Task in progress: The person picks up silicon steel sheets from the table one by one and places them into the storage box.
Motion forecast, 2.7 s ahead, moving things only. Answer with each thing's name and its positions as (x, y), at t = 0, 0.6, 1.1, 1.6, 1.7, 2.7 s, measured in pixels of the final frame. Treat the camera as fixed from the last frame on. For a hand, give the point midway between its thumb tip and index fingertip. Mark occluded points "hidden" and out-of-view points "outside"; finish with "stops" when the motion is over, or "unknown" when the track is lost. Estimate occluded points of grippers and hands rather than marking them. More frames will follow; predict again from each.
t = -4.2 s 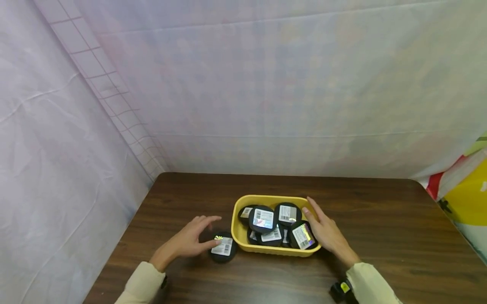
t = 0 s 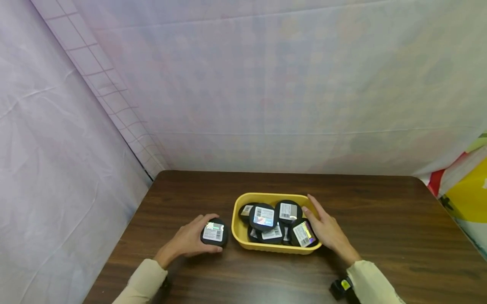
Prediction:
black round silicon steel sheet pack with barcode label: (214, 233) (212, 225) (213, 219) (217, 213) (218, 212) (225, 207)
left hand: (228, 229) (226, 223) (227, 216) (231, 211) (232, 210) (240, 205)

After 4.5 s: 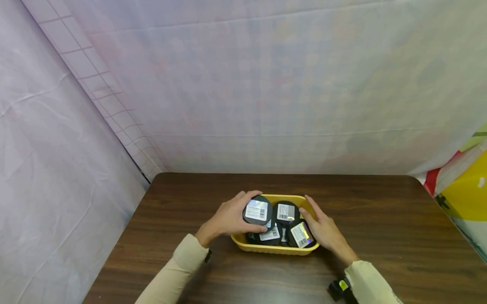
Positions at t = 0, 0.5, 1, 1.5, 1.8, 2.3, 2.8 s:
black round silicon steel sheet pack with barcode label: (257, 210) (267, 217) (271, 218) (275, 218) (277, 217) stops
left hand: (271, 208) (279, 215) (284, 217) (286, 216) stops

